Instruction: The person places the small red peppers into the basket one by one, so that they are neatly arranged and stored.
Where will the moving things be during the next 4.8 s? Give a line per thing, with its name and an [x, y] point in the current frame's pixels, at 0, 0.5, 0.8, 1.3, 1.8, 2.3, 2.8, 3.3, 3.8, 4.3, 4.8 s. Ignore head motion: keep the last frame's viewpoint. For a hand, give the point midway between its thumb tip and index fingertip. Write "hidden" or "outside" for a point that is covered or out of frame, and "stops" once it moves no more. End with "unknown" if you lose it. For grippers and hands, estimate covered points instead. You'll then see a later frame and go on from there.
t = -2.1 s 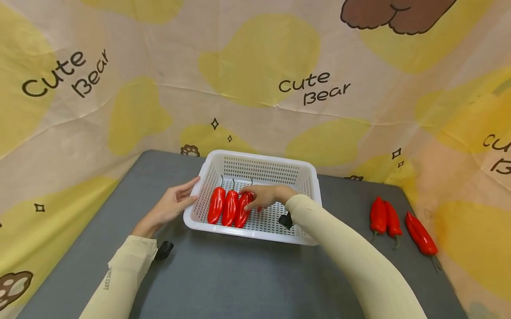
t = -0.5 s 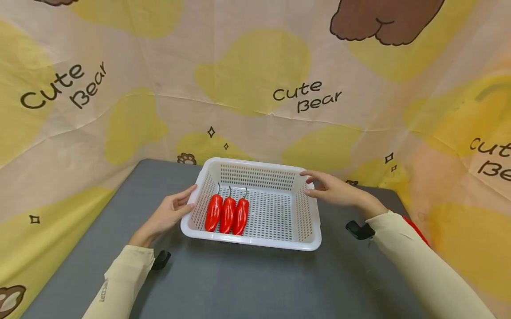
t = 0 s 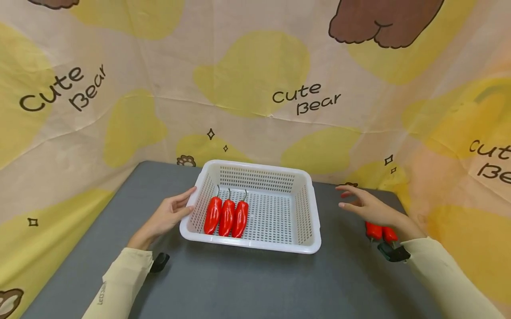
small red pepper: [374, 229] [374, 229] [374, 229] [375, 224] [371, 219] [353, 214] [350, 215] [350, 207] [347, 206] [352, 205] [358, 210]
right hand: [334, 198] [357, 205] [369, 210] [374, 223] [365, 224] [353, 227] [350, 224] [355, 213] [358, 206] [365, 197] [369, 197]

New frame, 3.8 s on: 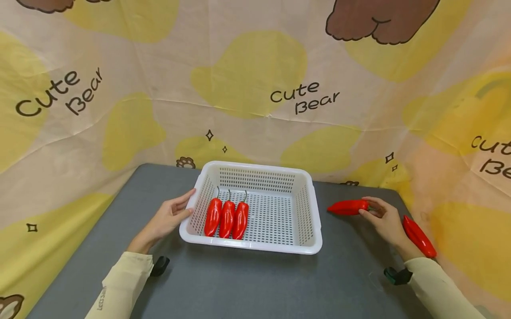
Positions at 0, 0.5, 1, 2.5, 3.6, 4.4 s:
small red pepper: [348, 207] [353, 206] [358, 210] [362, 210] [305, 191] [259, 198]
right hand: [359, 205] [366, 197] [370, 196] [362, 194] [301, 178] [255, 186]

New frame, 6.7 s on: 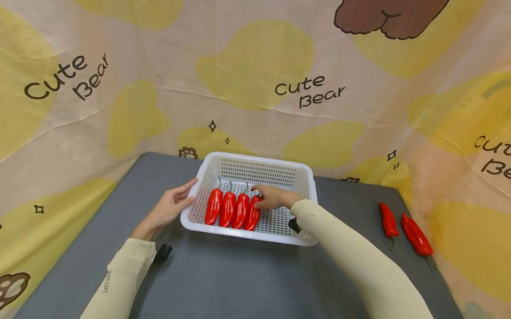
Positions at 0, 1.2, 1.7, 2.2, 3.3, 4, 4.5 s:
right hand: [249, 200] [279, 191] [323, 203] [355, 216] [377, 227] [381, 220] [376, 216]

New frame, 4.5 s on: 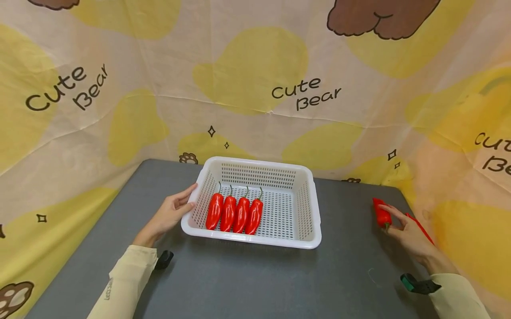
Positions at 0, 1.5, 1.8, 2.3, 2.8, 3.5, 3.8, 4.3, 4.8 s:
small red pepper: [382, 213] [380, 219] [380, 217] [369, 211] [352, 207] [315, 204] [299, 207] [275, 214] [270, 217]
right hand: [378, 216] [393, 204] [386, 201] [372, 198] [350, 195] [313, 194] [296, 196] [270, 206] [262, 211]

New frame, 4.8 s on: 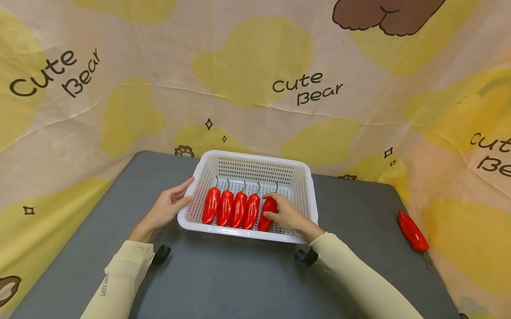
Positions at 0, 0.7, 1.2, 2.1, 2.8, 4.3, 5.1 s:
right hand: [260, 206] [257, 210] [256, 210] [273, 194] [304, 201] [377, 218] [416, 229]

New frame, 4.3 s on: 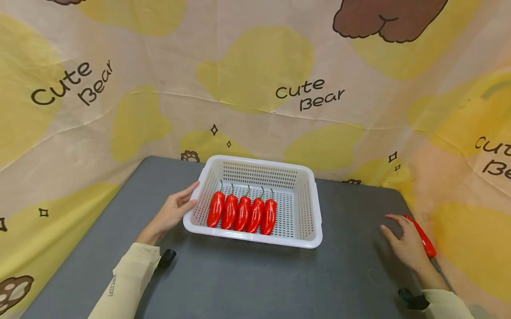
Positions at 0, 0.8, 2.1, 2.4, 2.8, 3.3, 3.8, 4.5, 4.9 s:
small red pepper: [424, 238] [418, 235] [396, 232] [385, 229] [378, 226] [367, 223] [361, 221] [361, 218] [367, 224]
right hand: [381, 223] [422, 235] [395, 238] [383, 236] [375, 234] [365, 232] [362, 229] [374, 219] [379, 215]

